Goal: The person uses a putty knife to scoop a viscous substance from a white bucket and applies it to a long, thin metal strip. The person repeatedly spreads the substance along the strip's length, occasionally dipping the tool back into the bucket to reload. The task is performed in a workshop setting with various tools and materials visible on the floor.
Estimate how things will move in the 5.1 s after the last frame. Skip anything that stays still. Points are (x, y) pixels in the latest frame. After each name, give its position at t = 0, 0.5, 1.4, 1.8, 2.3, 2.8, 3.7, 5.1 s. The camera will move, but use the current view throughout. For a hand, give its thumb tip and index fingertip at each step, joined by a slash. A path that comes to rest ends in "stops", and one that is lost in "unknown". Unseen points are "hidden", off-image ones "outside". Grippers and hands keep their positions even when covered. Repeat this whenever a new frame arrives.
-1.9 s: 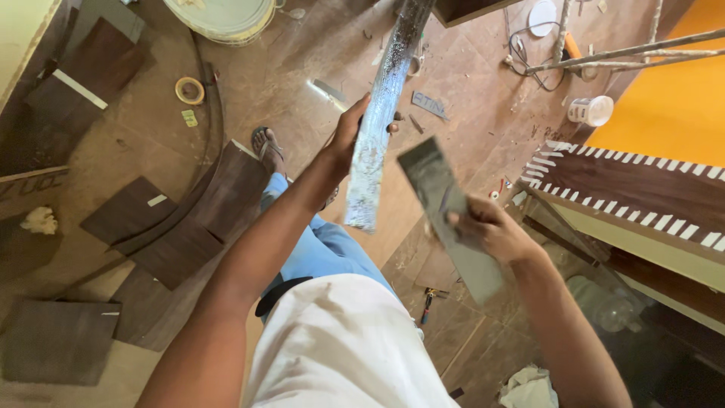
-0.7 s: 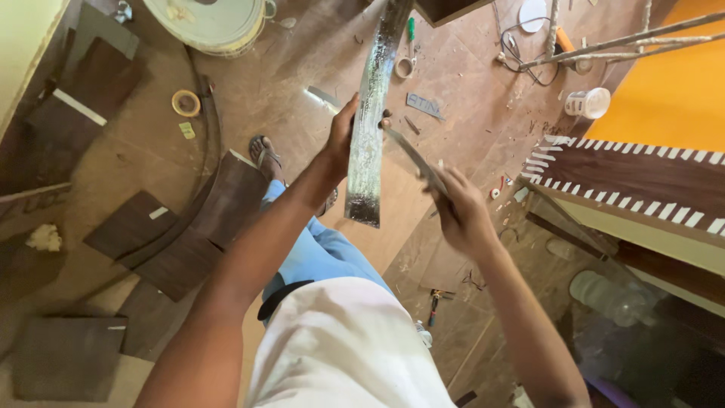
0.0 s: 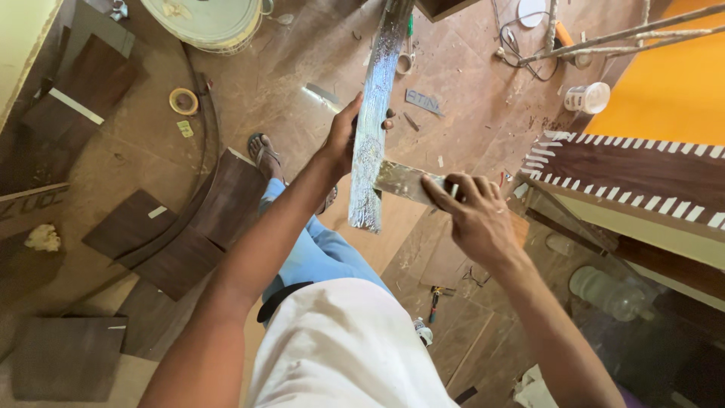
long thin dark glue-coated strip: (375, 104) (380, 105) (380, 112) (377, 106) (377, 100) (410, 25) outside outside
flat rectangular scraper: (421, 187) (397, 165) (373, 217) (368, 264) (370, 232) (434, 212) outside outside
left hand: (359, 90)/(388, 106) (364, 92)/(389, 96) (368, 91)/(398, 106) (364, 85)/(392, 98) (366, 76)/(392, 86) (359, 91)/(391, 113) (220, 87)/(253, 114) (225, 102)/(235, 118)
right hand: (459, 207)/(424, 180) (423, 188)/(398, 164) (408, 231)/(380, 211) (413, 277)/(388, 249) (419, 249)/(388, 224) (461, 255)/(465, 216) outside outside

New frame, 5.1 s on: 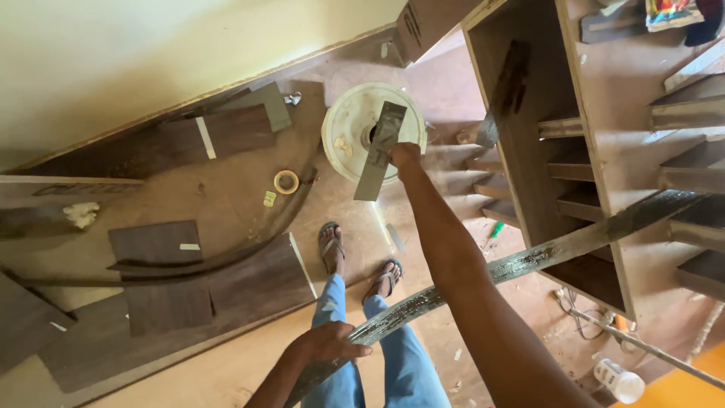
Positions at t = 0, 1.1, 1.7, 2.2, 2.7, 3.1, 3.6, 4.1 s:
long thin dark glue-coated strip: (504, 270) (509, 215) (490, 226) (380, 322) outside outside outside outside
flat rectangular scraper: (381, 151) (368, 138) (368, 138) (368, 138) (368, 138) (368, 138) hidden hidden
left hand: (368, 353)/(358, 351) (339, 353)/(331, 323) (301, 401)/(291, 367) outside outside outside outside outside
right hand: (387, 146)/(388, 147) (573, 258)/(542, 243) (563, 274)/(548, 253) outside/(451, 399) outside outside outside outside

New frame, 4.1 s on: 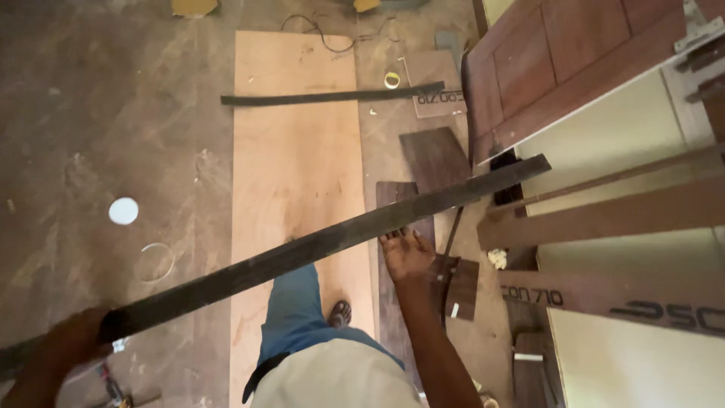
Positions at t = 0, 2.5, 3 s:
long thin dark glue-coated strip: (297, 253) (214, 152) (314, 138)
left hand: (110, 348)/(117, 317) (199, 151)/(182, 119) (247, 292)/(240, 276)
right hand: (418, 234)/(402, 212) (371, 302)/(369, 298) (385, 278)/(378, 277)

